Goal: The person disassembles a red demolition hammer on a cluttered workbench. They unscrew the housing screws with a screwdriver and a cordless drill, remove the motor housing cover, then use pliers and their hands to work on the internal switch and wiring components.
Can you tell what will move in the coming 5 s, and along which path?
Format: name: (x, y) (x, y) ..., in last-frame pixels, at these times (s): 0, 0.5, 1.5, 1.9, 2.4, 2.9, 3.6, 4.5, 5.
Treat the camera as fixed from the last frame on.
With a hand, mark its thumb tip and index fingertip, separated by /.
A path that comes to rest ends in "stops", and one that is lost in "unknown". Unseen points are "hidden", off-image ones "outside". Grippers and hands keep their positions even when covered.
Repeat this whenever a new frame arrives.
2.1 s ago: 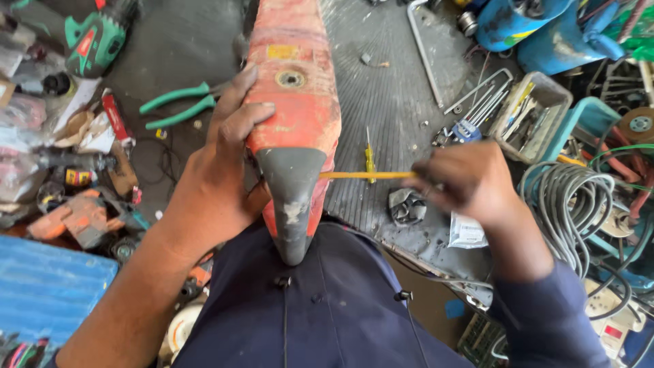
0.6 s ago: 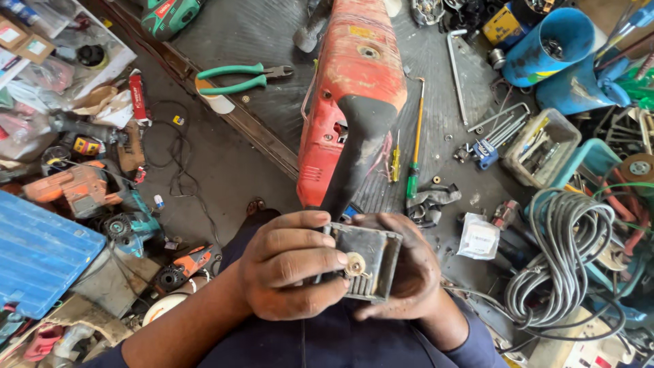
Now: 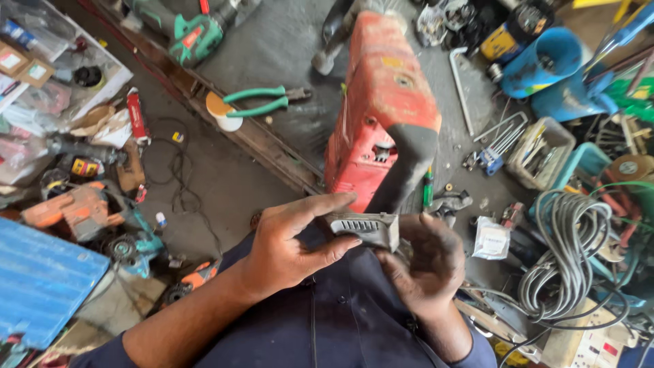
red demolition hammer body: (380, 84) (380, 84) (377, 86) (382, 91) (383, 90) (382, 83) (382, 83) (379, 52) (387, 85)
red housing cover with black handle: (386, 158) (386, 158) (383, 169) (390, 179) (386, 176) (389, 155) (389, 155) (386, 149) (388, 165)
grey vented plastic cover: (365, 229) (311, 148) (244, 53) stops
green cordless drill: (189, 36) (189, 36) (189, 36) (189, 36) (201, 33) (202, 25) (398, 288) (408, 303) (408, 295)
left hand: (353, 243)/(348, 201) (280, 146)/(272, 122) (328, 133)/(328, 121) (319, 88)/(326, 81) (230, 48)/outside (227, 30)/outside (367, 161)/(376, 173) (395, 64)/(424, 72) (362, 113)/(353, 89)
right hand: (381, 257)/(424, 221) (370, 236)/(380, 220) (369, 216)/(404, 204) (367, 207)/(386, 199) (354, 220)/(402, 201) (355, 235)/(419, 232) (409, 289)/(421, 256) (396, 280)/(430, 245) (406, 265)/(413, 229)

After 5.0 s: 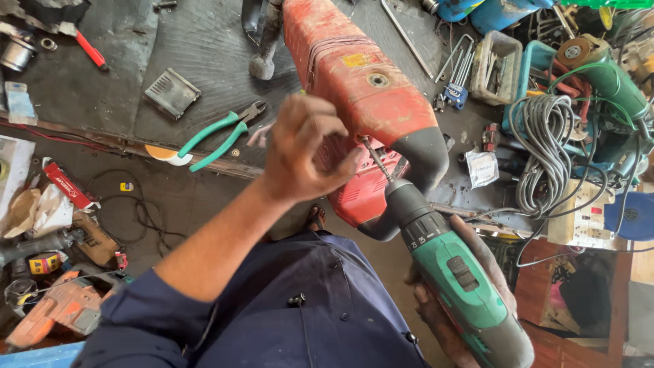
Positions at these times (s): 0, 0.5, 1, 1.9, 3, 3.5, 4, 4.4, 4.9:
red demolition hammer body: (349, 80) (349, 80) (349, 80) (349, 80) (352, 84) (351, 90) (361, 91) (366, 104) (325, 154)
red housing cover with black handle: (393, 169) (393, 169) (393, 169) (393, 169) (383, 160) (377, 159) (385, 158) (392, 163) (385, 190)
green cordless drill: (458, 276) (458, 310) (458, 325) (442, 296) (492, 276) (494, 263) (517, 266) (503, 303) (434, 321)
left hand: (363, 144)/(346, 125) (375, 151)/(359, 148) (367, 153)/(357, 158) (364, 188)/(365, 172) (384, 197)/(396, 191) (388, 188)/(399, 181) (404, 181)/(387, 179) (401, 182)/(398, 181) (317, 227)/(326, 232)
right hand: (465, 271)/(449, 226) (442, 301)/(455, 254) (427, 309)/(444, 258) (398, 299)/(432, 241) (453, 264)/(453, 240) (439, 269)/(464, 220) (459, 277)/(472, 221) (453, 300)/(475, 253) (416, 314)/(421, 274)

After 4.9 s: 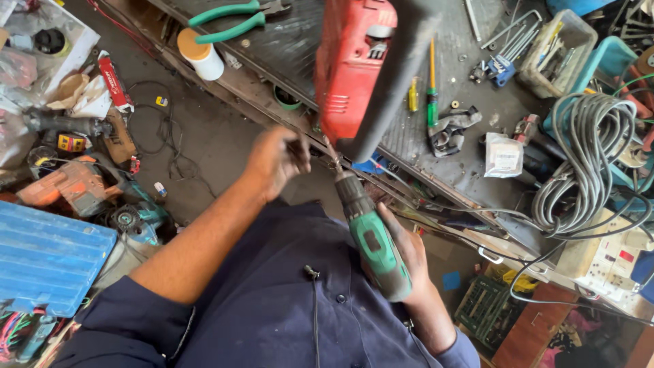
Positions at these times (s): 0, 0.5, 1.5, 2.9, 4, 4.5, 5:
red housing cover with black handle: (376, 72) (376, 72) (376, 72) (376, 72) (377, 109) (359, 105) (373, 110)
green cordless drill: (373, 240) (349, 215) (330, 221) (406, 237) (405, 216) (389, 220) (405, 231)
left hand: (293, 124)/(301, 134) (320, 139)/(330, 148) (315, 114)/(317, 114) (307, 145)/(310, 144) (380, 157)/(387, 158) (361, 157)/(366, 149) (391, 147)/(400, 132)
right hand: (366, 255)/(384, 207) (330, 229)/(361, 184) (319, 235)/(351, 187) (388, 247)/(424, 208) (392, 230)/(425, 184) (385, 233)/(413, 186) (393, 241)/(425, 196)

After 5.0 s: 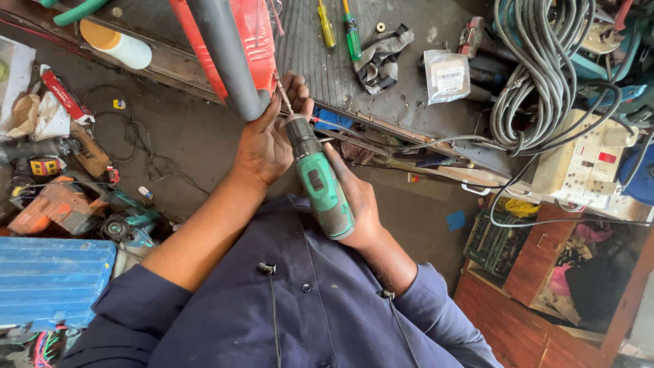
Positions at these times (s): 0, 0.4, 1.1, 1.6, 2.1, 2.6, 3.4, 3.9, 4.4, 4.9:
red housing cover with black handle: (230, 51) (225, 22) (225, 22) (225, 22) outside (315, 154) outside outside outside outside
green cordless drill: (320, 184) (347, 184) (392, 63) (392, 36) stops
left hand: (278, 93)/(292, 73) (277, 79)/(290, 62) (299, 136)/(310, 146) (172, 91)/(183, 107) outside outside outside outside outside unknown
right hand: (310, 198)/(330, 141) (343, 199)/(356, 149) (402, 106)/(410, 33) (315, 45)/(322, 11) (189, 36)/(206, 36) (272, 197)/(294, 163) outside outside (156, 95)/(161, 89) (209, 67)/(211, 54)

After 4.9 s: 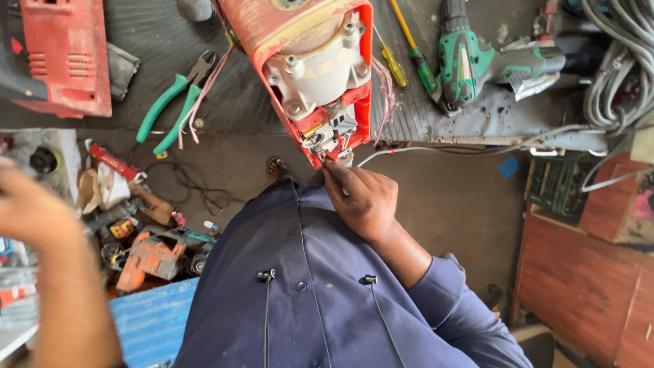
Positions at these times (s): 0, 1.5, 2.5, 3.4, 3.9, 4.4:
red demolition hammer body: (312, 56) (330, 117) (338, 110) (357, 109) (298, 13) outside
right hand: (325, 171)/(329, 163) (350, 194)/(351, 187) (353, 155)/(367, 137) (347, 145)/(376, 145) (337, 141)/(370, 142) (334, 160)/(366, 145)

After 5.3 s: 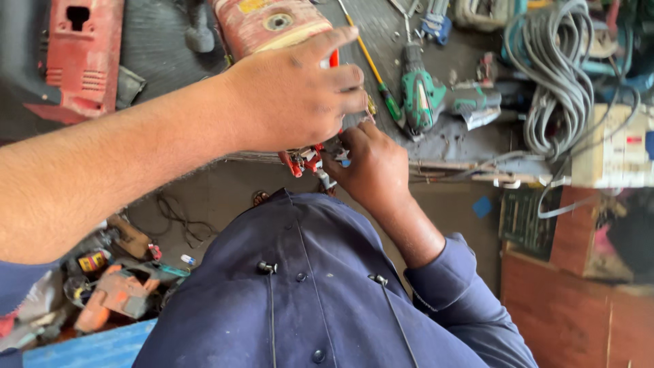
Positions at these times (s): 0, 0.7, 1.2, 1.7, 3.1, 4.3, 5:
red demolition hammer body: (274, 31) (293, 75) stops
green-handled cutting pliers: hidden (177, 132) (177, 132) (171, 128) (198, 114) stops
coiled grey cable: (552, 77) (552, 77) (552, 77) (552, 77) (552, 77) (577, 60) (516, 85)
left hand: (324, 125)/(325, 117) (287, 200)/(281, 195) (172, 148)/(155, 116) (192, 132)/(149, 122) (363, 220)/(360, 221) (328, 231)/(322, 227) (340, 224)/(335, 212)
right hand: (324, 158)/(343, 147) (324, 208)/(325, 201) (343, 217)/(343, 212) (349, 193)/(355, 195) (389, 140)/(393, 109) (562, 76)/(603, 42) (550, 35)/outside

